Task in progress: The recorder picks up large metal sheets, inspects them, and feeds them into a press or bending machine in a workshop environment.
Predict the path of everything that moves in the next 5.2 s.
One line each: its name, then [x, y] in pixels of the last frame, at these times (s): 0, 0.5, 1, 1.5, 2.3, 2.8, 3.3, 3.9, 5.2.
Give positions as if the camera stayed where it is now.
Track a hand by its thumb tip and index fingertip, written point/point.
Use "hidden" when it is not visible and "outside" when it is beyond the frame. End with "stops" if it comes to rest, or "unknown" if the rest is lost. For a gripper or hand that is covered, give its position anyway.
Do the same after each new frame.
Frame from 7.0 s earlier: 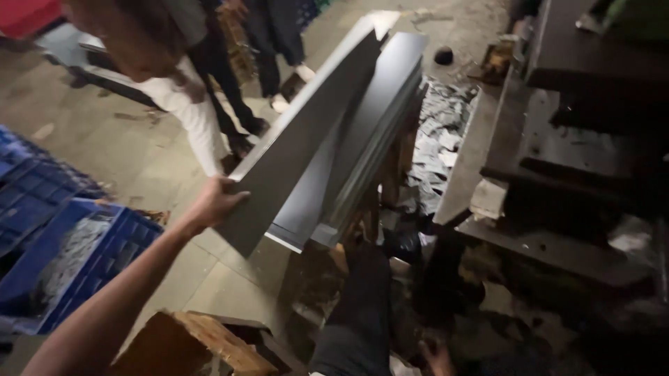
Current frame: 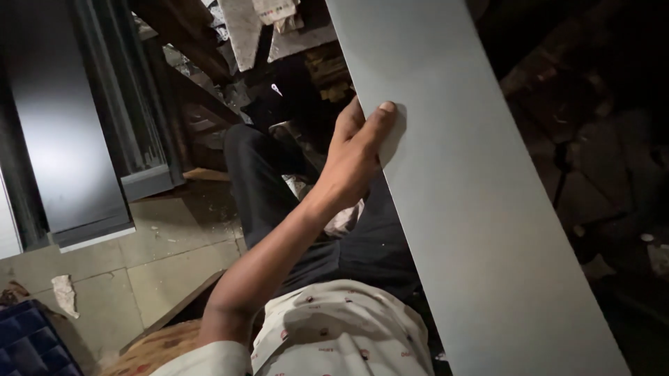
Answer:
long grey metal sheet: [455, 167] [449, 181] [442, 170] [426, 150] [402, 129] [418, 120] [412, 116] [381, 86] [369, 64]
left hand: [388, 105]/[397, 102] [388, 112]/[401, 104] [390, 108]/[398, 108] [383, 118]/[394, 115] [391, 143]/[394, 140] [369, 41]/[368, 49] [365, 65]/[365, 63] [368, 83]/[364, 78] [382, 102]/[388, 103]

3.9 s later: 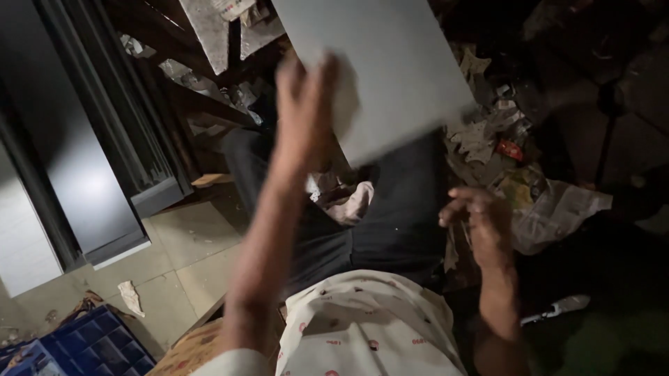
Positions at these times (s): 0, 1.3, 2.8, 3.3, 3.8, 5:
long grey metal sheet: [371, 63] [351, 45] outside hidden hidden outside
left hand: [330, 68]/[331, 62] [341, 87]/[353, 85] [303, 20]/[315, 16] outside outside [373, 200]/[369, 198]
right hand: [481, 207]/[455, 196] [403, 174]/[397, 172] [404, 176]/[398, 173] [404, 178]/[397, 175] [404, 181]/[397, 178] [352, 176]/[354, 177]

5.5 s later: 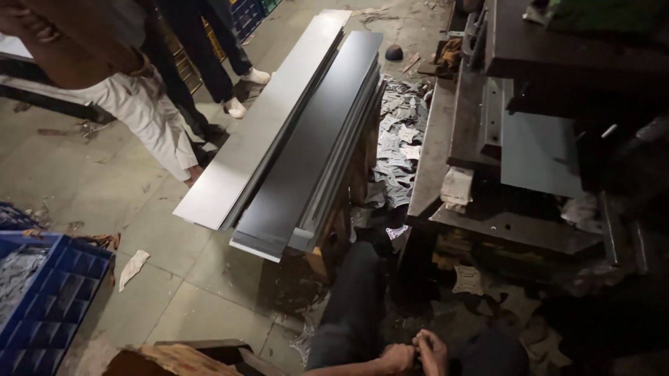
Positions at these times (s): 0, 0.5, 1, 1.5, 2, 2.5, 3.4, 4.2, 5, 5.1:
right hand: [419, 333]/[419, 330] [422, 329]/[419, 329] [422, 333]/[421, 335] [420, 336]/[421, 334] [420, 335]/[420, 332] [416, 334]/[417, 329] [426, 323]/[424, 325] [425, 323]/[422, 324] [436, 323]/[431, 319] [432, 322]/[429, 318]

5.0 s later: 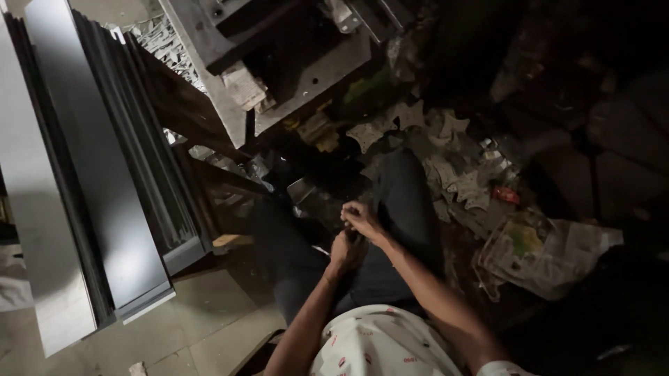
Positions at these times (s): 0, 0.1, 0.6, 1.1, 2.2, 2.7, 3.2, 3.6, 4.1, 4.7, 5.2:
right hand: [343, 209]/[341, 209] [341, 212]/[340, 210] [341, 215]/[341, 210] [369, 174]/[343, 160] [351, 204]/[347, 202] [348, 208]/[347, 203] [349, 209]/[346, 205] [349, 209]/[347, 205] [351, 211]/[348, 209] stops

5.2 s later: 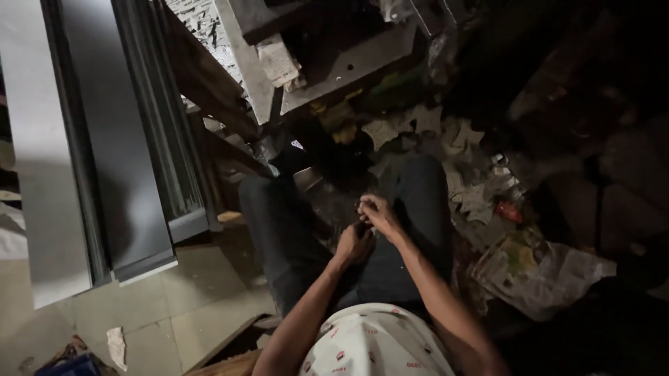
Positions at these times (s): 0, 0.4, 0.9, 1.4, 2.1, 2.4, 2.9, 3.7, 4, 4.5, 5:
left hand: [369, 230]/[369, 223] [369, 228]/[367, 225] [371, 226]/[366, 223] [368, 225]/[365, 218] [365, 221]/[362, 218] [361, 218]/[357, 218] [359, 209]/[361, 208] [367, 212]/[374, 212] [357, 214]/[361, 213] [166, 203]/[149, 198] [170, 222]/[115, 226]
right hand: [361, 202]/[359, 204] [360, 204]/[358, 198] [357, 204]/[358, 196] [354, 205]/[356, 198] [381, 175]/[367, 174] [357, 190]/[356, 188] [356, 193]/[357, 190] [167, 181]/[166, 122] [212, 187]/[204, 167] [368, 198]/[373, 194] [367, 203]/[370, 199]

